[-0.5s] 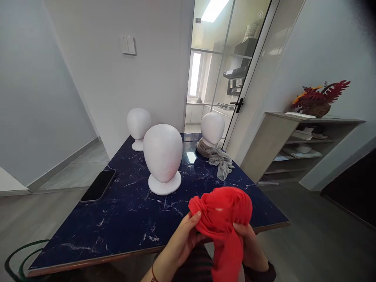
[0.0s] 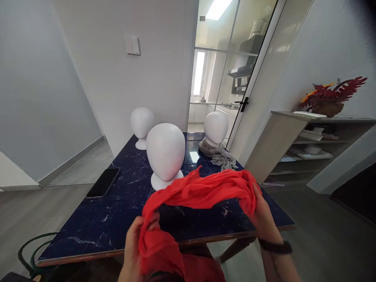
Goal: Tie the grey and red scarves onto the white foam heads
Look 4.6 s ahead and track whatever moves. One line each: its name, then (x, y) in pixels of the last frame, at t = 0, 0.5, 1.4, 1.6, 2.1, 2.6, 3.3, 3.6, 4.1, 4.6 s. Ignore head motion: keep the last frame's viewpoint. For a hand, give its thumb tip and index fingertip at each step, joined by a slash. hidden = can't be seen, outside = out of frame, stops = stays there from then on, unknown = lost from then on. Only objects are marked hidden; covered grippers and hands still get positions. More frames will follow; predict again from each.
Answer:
red scarf: (191, 192) (170, 194) (162, 221) (166, 197) (175, 112) (194, 155) (189, 180) (186, 180) (185, 179) (182, 184)
left hand: (148, 220)/(146, 215) (119, 222)/(122, 210) (131, 247)/(140, 236) (115, 211)/(116, 216) (109, 117)/(114, 113) (130, 148)/(125, 146) (152, 192)/(155, 186) (154, 196)/(161, 190) (162, 206)/(165, 200) (167, 214)/(157, 196)
right hand: (252, 184)/(243, 176) (248, 176)/(252, 186) (230, 186)/(212, 177) (242, 177)/(229, 172) (221, 119)/(221, 118) unknown

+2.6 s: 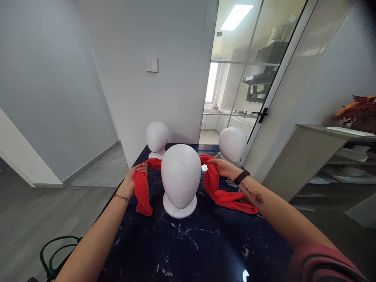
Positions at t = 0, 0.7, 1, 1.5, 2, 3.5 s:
red scarf: (210, 179) (207, 212) (203, 211) (202, 211) (199, 218) (177, 231)
left hand: (145, 166)/(141, 164) (165, 217)/(169, 210) (167, 222)/(174, 214) (175, 234)/(178, 227) (180, 245)/(170, 220) unknown

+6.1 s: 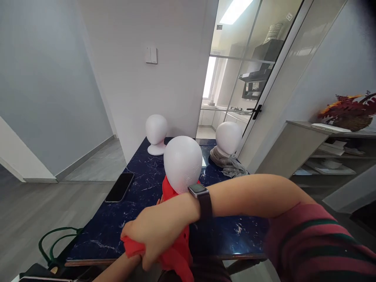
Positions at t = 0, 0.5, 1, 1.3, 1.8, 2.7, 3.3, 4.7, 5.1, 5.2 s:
red scarf: (175, 249) (168, 210) (169, 199) (171, 200) (176, 210) (178, 212) (179, 211) (186, 211) (188, 212) (189, 213)
right hand: (143, 268)/(142, 254) (101, 180)/(98, 185) (146, 136)/(138, 135) (162, 135)/(160, 138) unknown

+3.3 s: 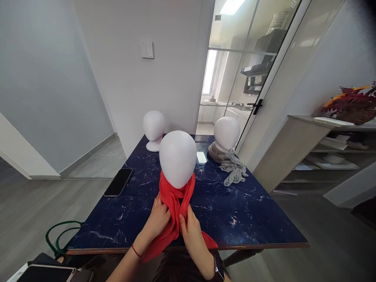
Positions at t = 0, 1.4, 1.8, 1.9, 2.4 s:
red scarf: (175, 204) (181, 203) (183, 205) stops
left hand: (170, 206)/(175, 199) (183, 207)/(181, 198) (181, 204)/(171, 198) (180, 204)/(172, 198) (183, 206)/(182, 198)
right hand: (182, 212)/(180, 202) (187, 209)/(181, 207) (195, 207)/(194, 207) (196, 205)/(195, 204) (192, 206)/(191, 200)

